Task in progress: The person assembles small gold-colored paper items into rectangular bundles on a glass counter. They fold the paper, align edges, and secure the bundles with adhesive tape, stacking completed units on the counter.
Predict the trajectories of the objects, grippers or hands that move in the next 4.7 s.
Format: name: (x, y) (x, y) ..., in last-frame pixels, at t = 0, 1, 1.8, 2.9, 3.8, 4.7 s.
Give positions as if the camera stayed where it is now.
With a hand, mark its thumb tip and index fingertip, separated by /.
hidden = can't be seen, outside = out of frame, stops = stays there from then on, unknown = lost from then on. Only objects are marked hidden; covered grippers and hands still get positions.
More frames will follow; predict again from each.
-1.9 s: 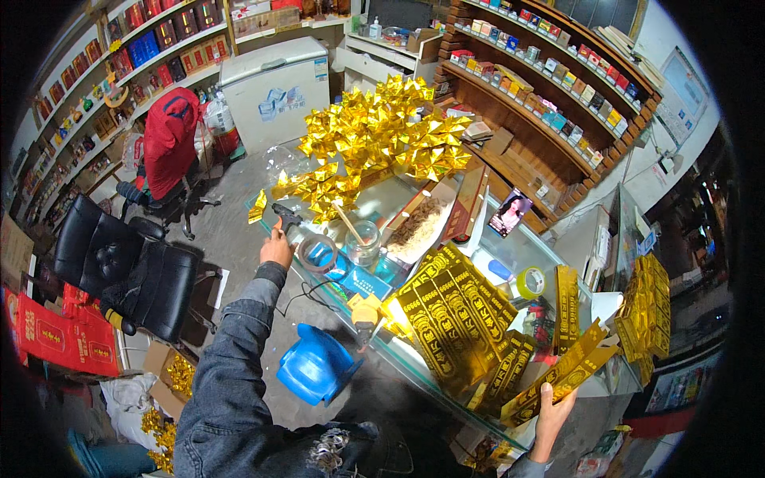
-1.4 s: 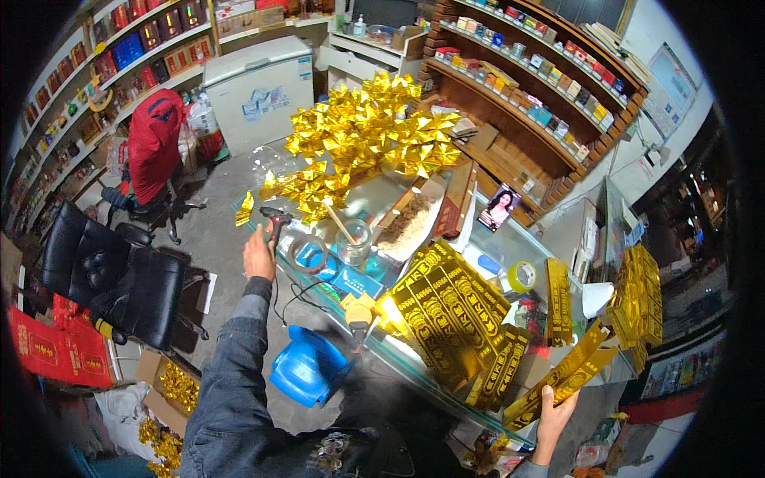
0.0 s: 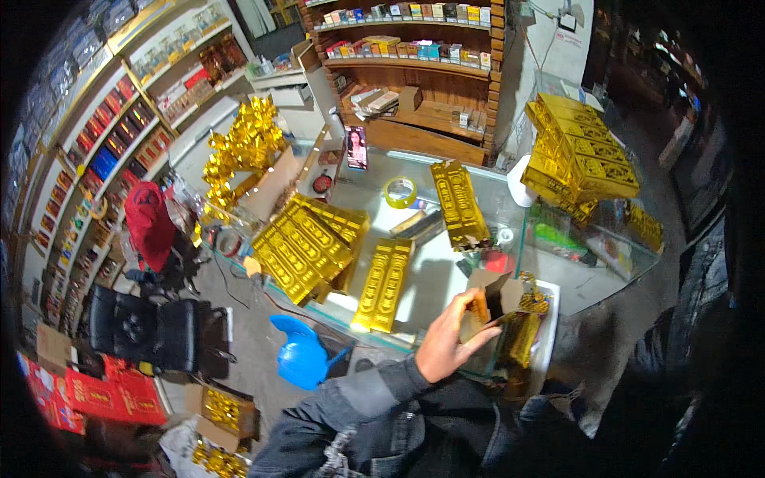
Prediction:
long gold paper box: (500, 305) (496, 299) (481, 294) (468, 287) (487, 282) (465, 269)
left hand: (495, 333)/(479, 291) (498, 322)/(482, 285) (490, 316)/(477, 280) (472, 309)/(473, 285) (480, 309)/(483, 293) (488, 329)/(510, 305)
right hand: (519, 351)/(539, 331) (507, 348)/(518, 329) (503, 347)/(513, 328) (492, 302)/(491, 291) (500, 279)/(496, 261) (507, 280)/(493, 280)

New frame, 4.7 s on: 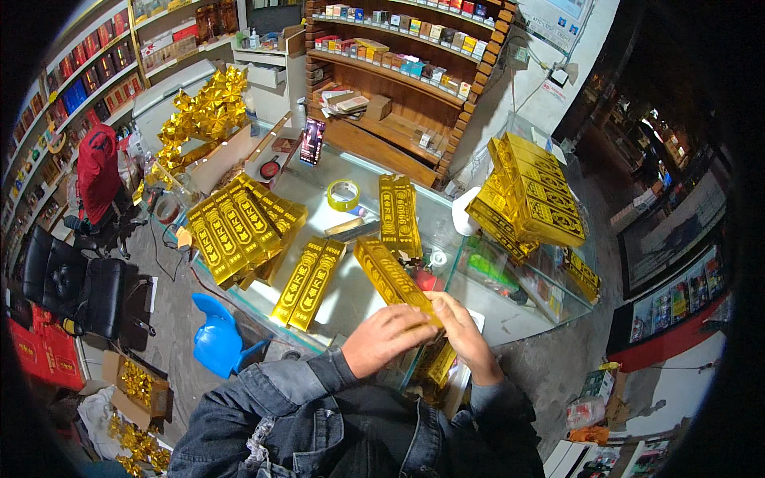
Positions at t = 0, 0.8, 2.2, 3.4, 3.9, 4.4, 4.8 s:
long gold paper box: (394, 281) (403, 296) (321, 287) stops
long gold paper box: hidden (402, 216) (400, 211) (352, 258) (370, 282) (369, 300) (393, 324)
left hand: (408, 345)/(434, 325) (381, 323)/(387, 289) (374, 317)/(376, 291) (376, 284)/(376, 251) (348, 287)/(388, 284) (374, 321)/(390, 280) (383, 366)/(391, 295)
right hand: (434, 301)/(420, 298) (454, 301)/(440, 307) (396, 239)/(421, 228) (366, 338)/(377, 300) (397, 253)/(408, 218) (413, 272)/(411, 262) (422, 345)/(414, 331)

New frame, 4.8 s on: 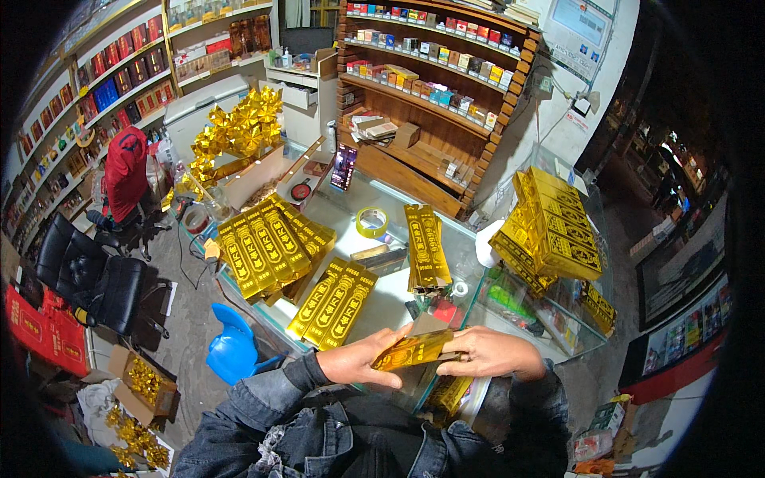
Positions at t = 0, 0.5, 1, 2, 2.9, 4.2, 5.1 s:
long gold paper box: (416, 349) (424, 313) (454, 307) (424, 317) (435, 320) (427, 305) (433, 323)
left hand: (400, 388)/(413, 321) (430, 349)/(401, 279) (420, 359)/(414, 329) (418, 341)/(429, 314) (422, 344)/(428, 328) (420, 328)/(408, 292) (419, 343)/(425, 333)
right hand: (439, 370)/(433, 357) (423, 329)/(431, 299) (475, 284)/(469, 297) (441, 336)/(442, 327) (451, 312)/(439, 300) (404, 340)/(423, 314) (450, 320)/(449, 302)

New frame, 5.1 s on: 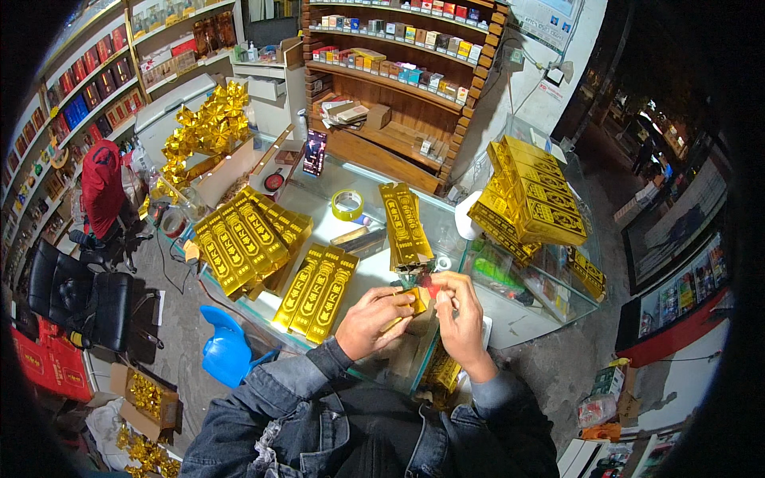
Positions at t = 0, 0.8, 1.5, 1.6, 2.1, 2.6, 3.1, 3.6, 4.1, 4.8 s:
long gold paper box: (331, 298) (331, 298) (333, 300) (336, 299) (354, 301) (359, 300) (361, 293) (361, 294) (362, 307) (360, 306)
long gold paper box: (415, 300) (398, 292) (373, 306) (371, 301) (374, 301) (378, 299) (380, 293) (379, 294) (381, 307) (379, 306)
long gold paper box: (299, 287) (299, 287) (303, 284) (306, 285) (318, 299) (324, 297) (326, 292) (326, 292) (325, 304) (324, 303)
long gold paper box: (314, 292) (314, 292) (318, 292) (320, 293) (336, 300) (342, 299) (343, 293) (343, 294) (343, 305) (342, 304)
left hand: (405, 323)/(410, 311) (399, 315)/(378, 281) (308, 312)/(288, 290) (315, 316)/(297, 291) (340, 357)/(337, 317) (337, 355)/(340, 320) (339, 347)/(341, 314) (338, 346)/(340, 314) (335, 361)/(341, 329) (342, 366)/(341, 327)
right hand: (434, 295)/(431, 278) (404, 319)/(418, 285) (379, 302)/(388, 302) (375, 300)/(384, 305) (369, 355)/(376, 318) (373, 352)/(372, 322) (372, 346)/(373, 321) (374, 346)/(372, 323) (373, 361)/(372, 341) (372, 364)/(372, 339)

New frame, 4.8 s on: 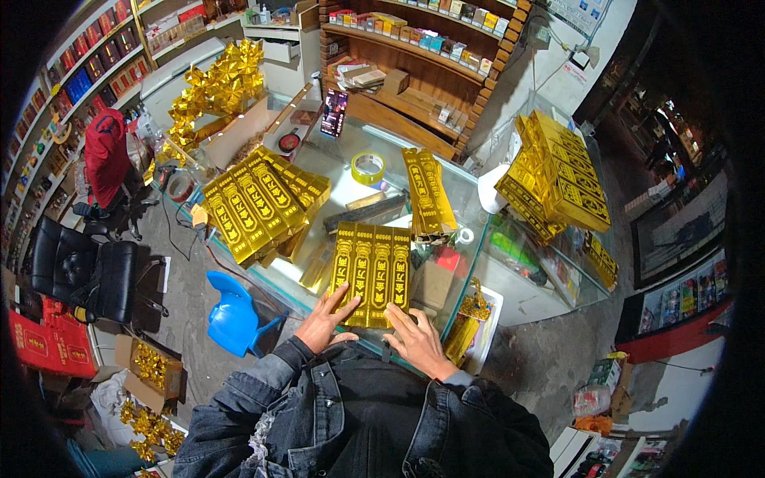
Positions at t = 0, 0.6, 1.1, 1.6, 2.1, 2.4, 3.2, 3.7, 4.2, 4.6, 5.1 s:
small white tape roll: (465, 237) (466, 235) (456, 271) (408, 321) (431, 296) (427, 293) (424, 293) (402, 318) (438, 306) (427, 300) (425, 299)
left hand: (356, 338)/(358, 297) (351, 329)/(331, 277) (326, 291)/(325, 275) (365, 303)/(380, 306) (320, 300)/(315, 288) (329, 298)/(325, 287) (327, 295)/(319, 283) (375, 306)/(382, 305) (329, 294)/(326, 295) stops
right hand: (387, 337)/(389, 311) (465, 246)/(471, 228) (462, 275)/(460, 269) (428, 315)/(414, 312) (447, 292)/(439, 288) (441, 289)/(435, 287) (438, 288)/(435, 287) (420, 317)/(409, 312) (427, 302)/(431, 300) (419, 298)/(423, 296) (414, 299)/(417, 296)

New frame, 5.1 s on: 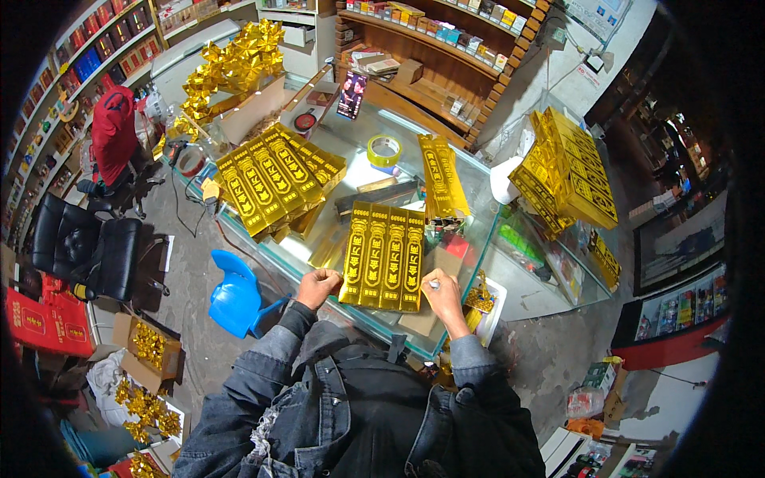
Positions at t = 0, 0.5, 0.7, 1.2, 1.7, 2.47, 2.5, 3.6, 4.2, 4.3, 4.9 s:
left hand: (336, 274)/(338, 279) (337, 278)/(334, 270) (362, 302)/(350, 271) (369, 314)/(350, 270) (369, 314)/(354, 270) (383, 294)/(370, 262) (370, 285)/(353, 260) (360, 316)/(364, 312) (354, 314)/(360, 294) stops
right hand: (423, 284)/(426, 281) (422, 283)/(425, 281) (420, 283)/(423, 281) (414, 284)/(418, 282) (415, 281)/(418, 281) (416, 281)/(420, 280) (416, 282)/(420, 280) (321, 259)/(327, 255) (320, 256)/(330, 255) (322, 252)/(330, 252) (421, 290)/(431, 283)

